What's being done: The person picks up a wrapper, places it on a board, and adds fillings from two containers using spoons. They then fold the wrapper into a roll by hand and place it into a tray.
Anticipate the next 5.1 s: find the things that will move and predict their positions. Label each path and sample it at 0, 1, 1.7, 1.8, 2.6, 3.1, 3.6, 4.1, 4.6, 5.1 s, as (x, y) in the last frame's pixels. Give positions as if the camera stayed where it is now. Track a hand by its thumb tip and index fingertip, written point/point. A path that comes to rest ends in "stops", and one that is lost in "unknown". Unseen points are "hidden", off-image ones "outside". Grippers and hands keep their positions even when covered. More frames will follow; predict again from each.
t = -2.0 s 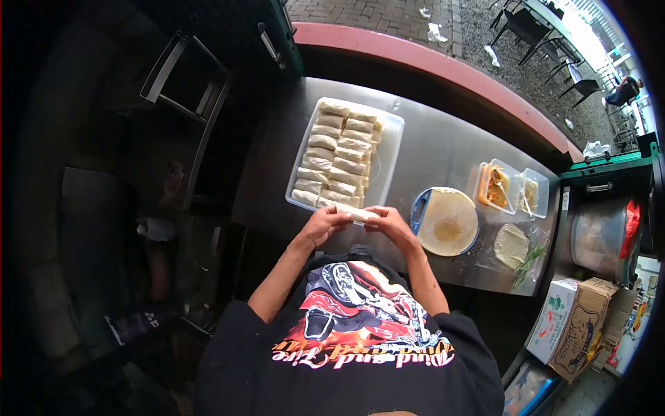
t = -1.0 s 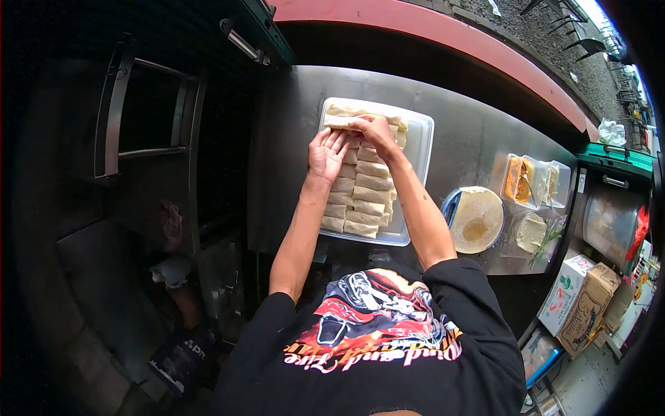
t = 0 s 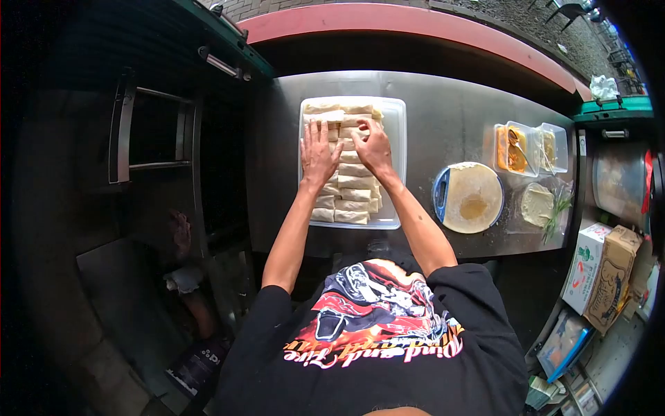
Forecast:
left hand: (341, 144)/(323, 121) (464, 244)/(461, 225) (466, 242)/(463, 222) (465, 241)/(462, 221) (465, 242)/(462, 229) (474, 230)/(467, 219) stops
right hand: (355, 133)/(359, 122) (505, 236)/(505, 230) (514, 246)/(514, 242) (512, 246)/(512, 242) (506, 254)/(506, 251) (527, 230)/(526, 227) (530, 219)/(531, 214) (531, 219)/(531, 216) (532, 215)/(531, 213) (531, 212)/(529, 212)

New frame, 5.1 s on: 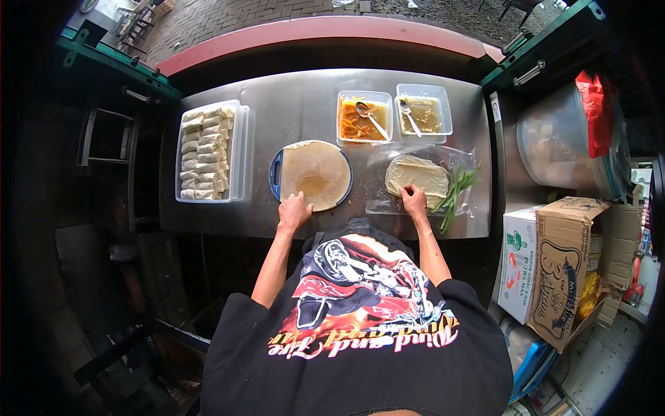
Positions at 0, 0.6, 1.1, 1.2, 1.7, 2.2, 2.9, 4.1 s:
thin pale wrapper sheet: (417, 178) (417, 178) (417, 178) (417, 178) (416, 173) (431, 164) (377, 126) (299, 136)
left hand: (311, 207)/(300, 196) (311, 207)/(300, 193) (311, 208)/(299, 196) (311, 207)/(299, 195) (308, 205)/(299, 197) (306, 186)/(300, 177) (369, 114)/(372, 82) (239, 132)/(255, 132)
right hand: (401, 187)/(403, 189) (409, 187)/(408, 187) (395, 197)/(400, 189) (396, 196)/(400, 190) (416, 182)/(416, 179) (452, 155)/(450, 148) (404, 100)/(388, 73) (344, 107)/(331, 111)

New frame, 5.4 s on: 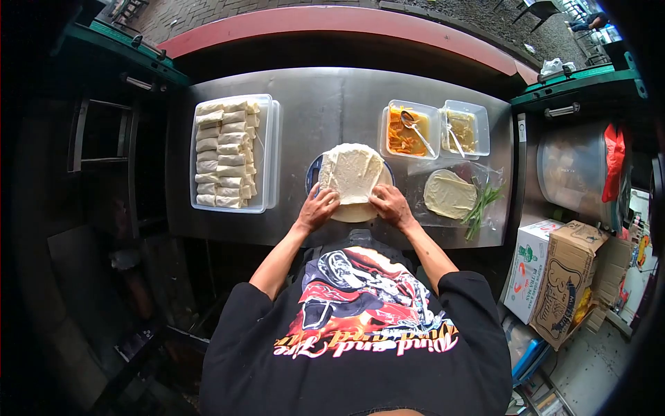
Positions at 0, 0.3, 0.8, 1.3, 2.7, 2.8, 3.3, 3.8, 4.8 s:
large metal spoon: (416, 130) (416, 130) (416, 130) (416, 130) (413, 127) (415, 125) (405, 124) (410, 113) (403, 147)
left hand: (334, 207)/(337, 203) (335, 220)/(337, 212) (328, 230)/(330, 224) (327, 233)/(329, 227) (395, 145)/(384, 136) (394, 146)/(390, 136) (390, 144)/(391, 135) (391, 144)/(390, 133) (387, 148)/(384, 137)
right hand: (374, 204)/(372, 198) (376, 216)/(373, 207) (380, 228)/(380, 218) (382, 229)/(381, 218) (424, 143)/(423, 144) (424, 143)/(424, 143) (421, 139)/(418, 136) (421, 126)/(421, 125) (422, 158)/(418, 157)

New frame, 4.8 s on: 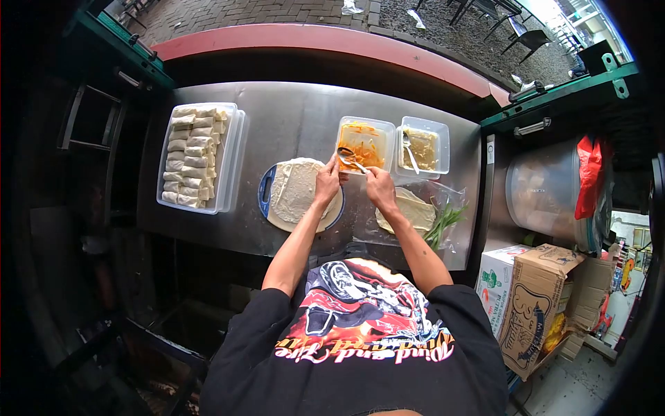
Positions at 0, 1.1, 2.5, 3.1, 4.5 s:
large metal spoon: (352, 160) (362, 166) (359, 172) (348, 171) (358, 186)
left hand: (337, 162)/(336, 151) (339, 164)/(340, 153) (340, 161)/(341, 151) (339, 165)/(338, 150) (326, 212)/(324, 207)
right hand: (368, 171)/(366, 170) (379, 180)/(375, 172) (368, 181)/(367, 177) (346, 181)/(348, 179) (371, 202)/(361, 198)

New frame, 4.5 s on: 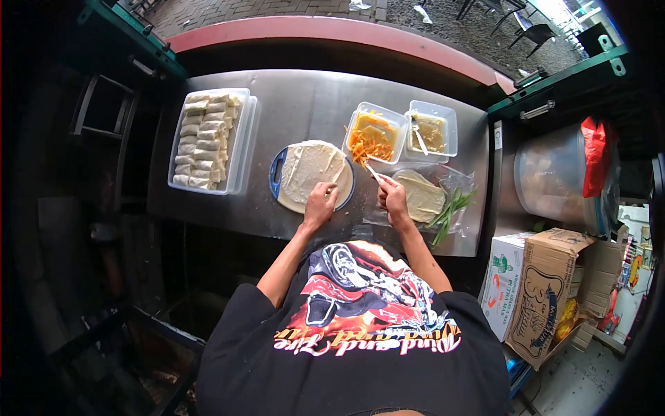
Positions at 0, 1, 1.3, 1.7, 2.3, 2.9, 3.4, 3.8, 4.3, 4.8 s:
large metal spoon: (368, 166) (317, 186) (319, 188) (351, 161) (365, 152) (374, 131) stops
small shiny spoon: (420, 137) (420, 137) (420, 137) (420, 137) (420, 137) (420, 136) (418, 129) (431, 122) (435, 141) (423, 145)
left hand: (337, 190)/(335, 186) (289, 214)/(289, 210) (282, 210)/(282, 207) (284, 208)/(285, 204) (321, 204)/(320, 200) (391, 194)/(390, 190) (419, 148)/(405, 134) (416, 144)/(403, 127) (416, 147)/(406, 133) (415, 147)/(407, 140)
right hand: (381, 179)/(371, 175) (331, 200)/(325, 190) (333, 205)/(327, 194) (351, 182)/(352, 174) (366, 159)/(363, 164) (417, 153)/(414, 153) (429, 140)/(429, 139) (442, 131)/(442, 130) (453, 152)/(450, 146) (437, 155)/(431, 153)

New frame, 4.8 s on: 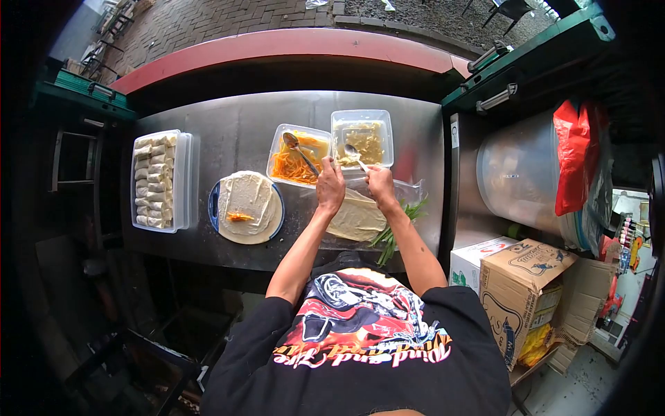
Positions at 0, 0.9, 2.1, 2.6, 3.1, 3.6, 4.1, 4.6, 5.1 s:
small shiny spoon: (357, 158) (372, 149) (343, 167) (345, 167) (363, 164) (372, 161) (361, 181) (275, 221) (249, 223)
left hand: (338, 166)/(329, 159) (343, 168)/(347, 158) (349, 178)/(346, 159) (345, 172)/(342, 155) (342, 169)/(341, 155) (337, 172)/(332, 167) (291, 237)/(289, 232) (250, 253)/(242, 240) (234, 250)/(230, 236)
right hand: (367, 171)/(362, 168) (387, 164)/(383, 159) (333, 181)/(339, 182) (344, 178)/(346, 181) (366, 176)/(367, 169) (377, 177)/(375, 170) (369, 203)/(365, 193) (282, 238)/(277, 232) (257, 245)/(253, 234)

